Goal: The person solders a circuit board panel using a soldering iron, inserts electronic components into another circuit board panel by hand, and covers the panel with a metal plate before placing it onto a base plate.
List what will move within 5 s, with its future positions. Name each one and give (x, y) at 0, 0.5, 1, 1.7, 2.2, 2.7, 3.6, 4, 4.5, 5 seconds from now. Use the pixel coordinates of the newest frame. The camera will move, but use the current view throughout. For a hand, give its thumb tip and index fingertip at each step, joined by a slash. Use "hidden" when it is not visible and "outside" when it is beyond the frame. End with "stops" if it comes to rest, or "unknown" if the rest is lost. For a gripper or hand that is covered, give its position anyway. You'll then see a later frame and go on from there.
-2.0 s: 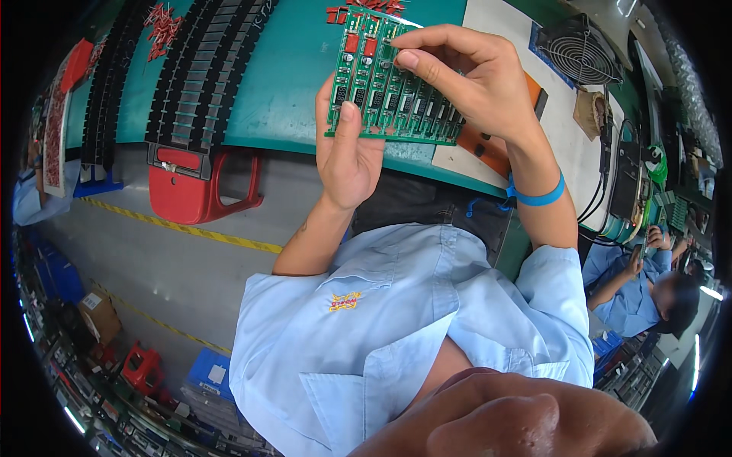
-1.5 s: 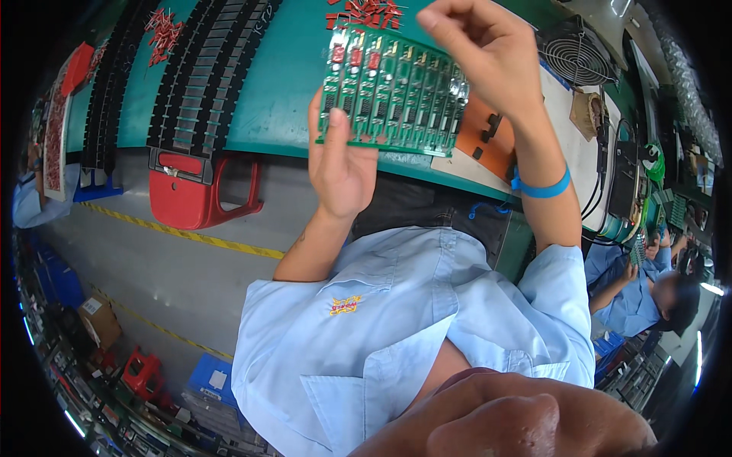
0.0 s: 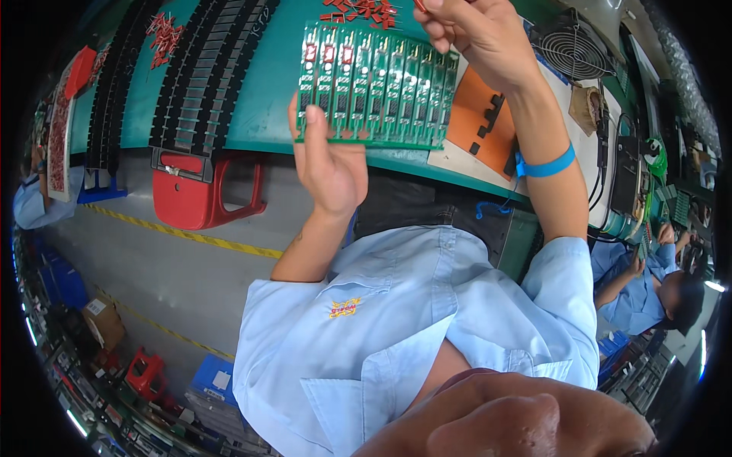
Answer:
green circuit board panel with red capacitors: (376, 88) (386, 75) (386, 76) (394, 80) (394, 108) (399, 113) (388, 78) stops
small red capacitor: (347, 56) (364, 46) (366, 48) (381, 50) (376, 73) (383, 76) (363, 46) stops
small red capacitor: (421, 5) (400, 46) (394, 50) (394, 51) (392, 79) (399, 85) (380, 51) stops
left hand: (308, 112)/(311, 78) (327, 100)/(327, 66) (328, 101)/(329, 65) (336, 102)/(340, 66) (314, 114)/(325, 78) (312, 116)/(327, 81) (313, 101)/(323, 63) (315, 105)/(323, 66) stops
right hand: (408, 10)/(401, 14) (402, 43)/(392, 32) (398, 62)/(389, 46) (399, 57)/(393, 46) (416, 21)/(414, 14) (383, 29)/(381, 19) (425, 57)/(416, 44) (416, 64)/(408, 53) stops

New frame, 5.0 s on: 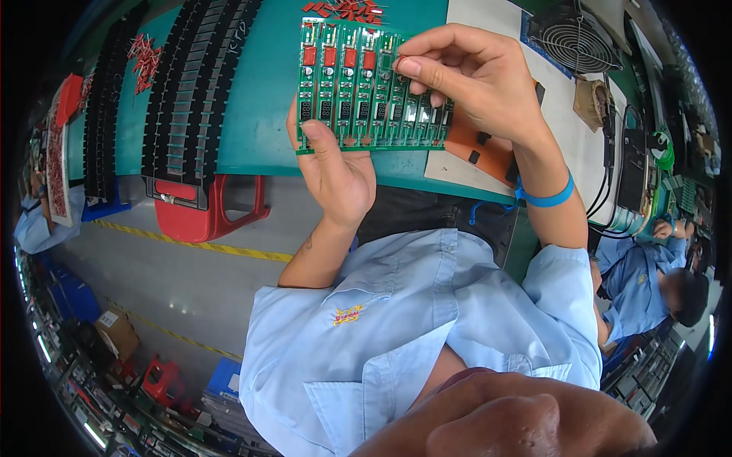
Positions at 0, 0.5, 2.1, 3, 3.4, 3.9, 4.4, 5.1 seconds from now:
green circuit board panel with red capacitors: (376, 87) (376, 87) (385, 107) (394, 113) (379, 94) stops
small red capacitor: (350, 58) (350, 58) (353, 75) (368, 76) (349, 63) stops
small red capacitor: (369, 61) (369, 61) (373, 79) (386, 84) (367, 67) stops
small red capacitor: (399, 63) (399, 64) (391, 83) (404, 92) (385, 71) stops
small red capacitor: hidden hidden hidden (383, 19) (432, 3) (422, 74) (415, 78) (414, 76)
left hand: (304, 126)/(306, 82) (306, 125)/(306, 82) (290, 134)/(306, 93) (294, 128)/(316, 92) (294, 125)/(310, 86) unknown
right hand: (403, 71)/(397, 58) (403, 71)/(398, 57) (410, 31)/(408, 24) (395, 31)/(399, 19) (426, 9)/outside (431, 81)/(423, 65) (425, 85)/(417, 74) (425, 81)/(419, 69)

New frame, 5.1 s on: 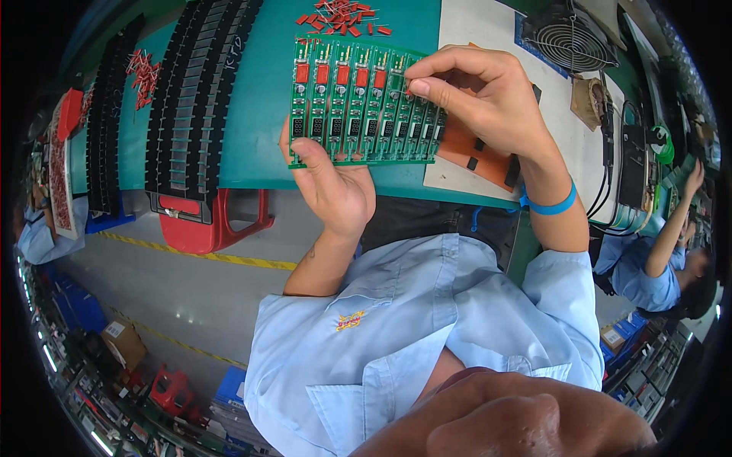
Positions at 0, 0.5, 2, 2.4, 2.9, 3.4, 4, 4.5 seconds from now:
small red capacitor: (361, 78) (361, 79) (347, 74) (348, 75) (349, 77) (353, 80) (355, 84) (346, 79)
small red capacitor: (380, 80) (379, 82) (366, 75) (367, 76) (368, 77) (372, 81) (373, 86) (364, 78)
small red capacitor: (408, 86) (397, 84) (385, 76) (386, 77) (386, 79) (389, 83) (391, 89) (383, 81)
small red capacitor: hidden hidden (415, 83) (412, 86) (414, 91) (411, 92) (407, 92) (400, 82)
right hand: (419, 90)/(412, 79) (419, 42)/(412, 37) (425, 87)/(418, 75) (423, 93)/(419, 79) (425, 96)/(418, 83) (422, 97)/(417, 85) (392, 23)/(392, 20) (413, 11)/(407, 6)

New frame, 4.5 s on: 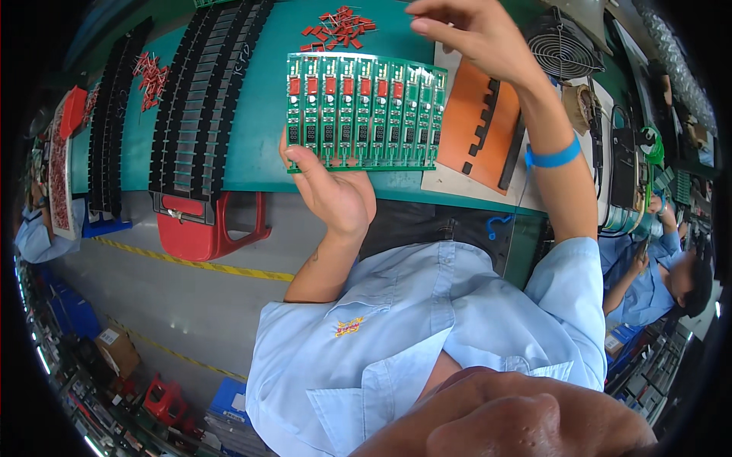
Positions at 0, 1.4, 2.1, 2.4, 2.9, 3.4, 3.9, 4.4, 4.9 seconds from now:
right hand: (411, 24)/(405, 20) (427, 101)/(423, 86) unknown

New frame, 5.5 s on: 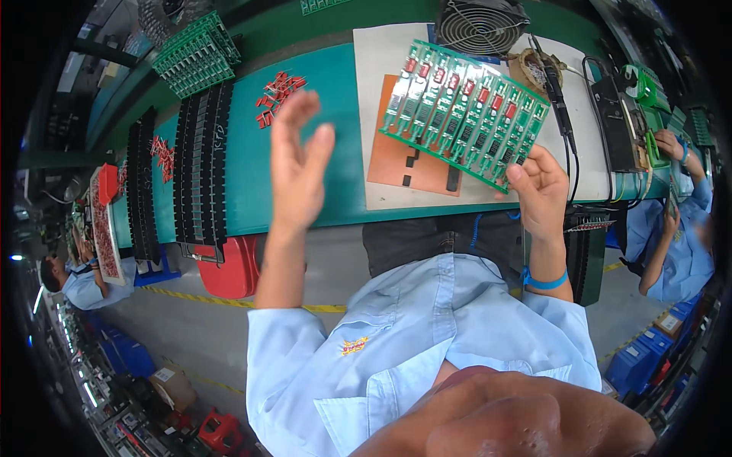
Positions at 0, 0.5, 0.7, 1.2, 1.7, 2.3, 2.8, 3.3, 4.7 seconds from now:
green circuit board panel with red capacitors: (463, 115) (472, 126) (480, 126) (486, 119) (492, 124) (481, 126) (492, 142) (501, 140) (373, 165)
green circuit board panel: (324, 5) outside outside outside outside (648, 60) hidden hidden hidden
small red capacitor: (439, 77) (448, 88) hidden hidden hidden hidden hidden hidden (318, 143)
small red capacitor: (454, 82) (459, 95) hidden hidden hidden hidden hidden hidden (334, 141)
small red capacitor: (469, 88) (471, 102) hidden hidden hidden hidden hidden hidden (350, 139)
small red capacitor: (484, 96) (485, 110) hidden hidden hidden hidden hidden hidden (368, 138)
small red capacitor: (498, 103) (497, 117) hidden hidden hidden hidden hidden hidden (385, 138)
small red capacitor: (511, 111) (508, 125) hidden hidden hidden hidden hidden hidden (404, 136)
left hand: (322, 127)/(305, 93) outside outside outside outside (657, 35)/(655, 36) (632, 42)/(626, 43) (679, 73)/(664, 71) (361, 227)/(373, 202)
right hand: (507, 173)/(505, 149) (509, 180)/(512, 155) (510, 184)/(514, 159) (500, 174)/(500, 155) (497, 166)/(495, 152) (484, 171)/(483, 160) (493, 181)/(491, 164) (502, 177)/(501, 160) (434, 216)/(424, 185)

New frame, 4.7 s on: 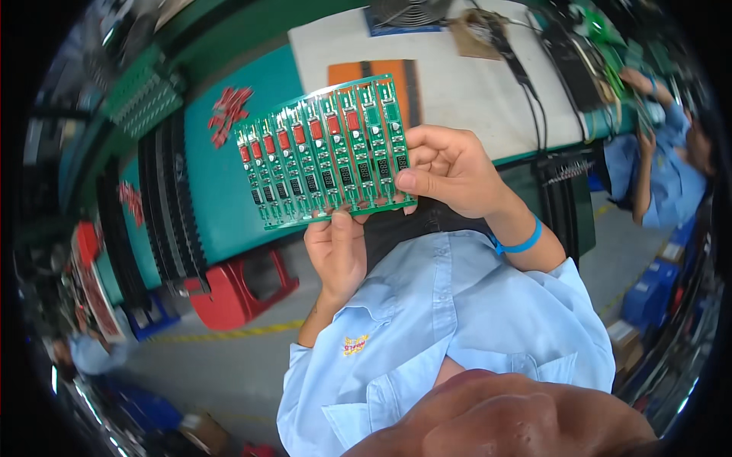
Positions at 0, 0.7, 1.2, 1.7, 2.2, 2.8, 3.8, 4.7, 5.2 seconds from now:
green circuit board panel with red capacitors: (326, 154) (223, 221) (232, 204) (292, 136) (296, 136) (298, 137) (281, 146) (232, 186) (223, 205)
small red capacitor: (270, 145) (190, 235) (194, 210) (247, 125) (255, 123) (260, 122) hidden hidden hidden
small red capacitor: (285, 141) (196, 226) (203, 201) (261, 118) (271, 117) (276, 117) hidden hidden hidden
small red capacitor: (300, 135) (201, 217) (212, 192) (277, 112) (286, 112) (292, 112) hidden hidden hidden
small red capacitor: (317, 130) (208, 208) (221, 182) (293, 108) (303, 108) (308, 107) hidden hidden hidden
small red capacitor: (334, 126) (215, 199) (231, 173) (309, 102) (318, 104) (322, 104) hidden hidden hidden
small red capacitor: (352, 120) (222, 189) (241, 164) (325, 98) (333, 101) (336, 100) hidden hidden hidden
small red capacitor: hidden (265, 105) (284, 103) (384, 87) (360, 97) (355, 100) hidden hidden hidden
left hand: (329, 219)/(336, 191) (245, 247)/(245, 227) (257, 231)/(265, 213) (314, 171)/(330, 156) (321, 173)/(334, 161) (323, 174)/(337, 158) (302, 179)/(320, 169) (240, 222)/(254, 199) (240, 233)/(240, 214)
right hand: (396, 189)/(380, 161) (264, 111)/(261, 98) (294, 107)/(281, 95) (388, 97)/(366, 72) (368, 103)/(357, 93) (369, 105)/(360, 95) (348, 117)/(342, 102) (264, 113)/(261, 103) (268, 100)/(268, 88)

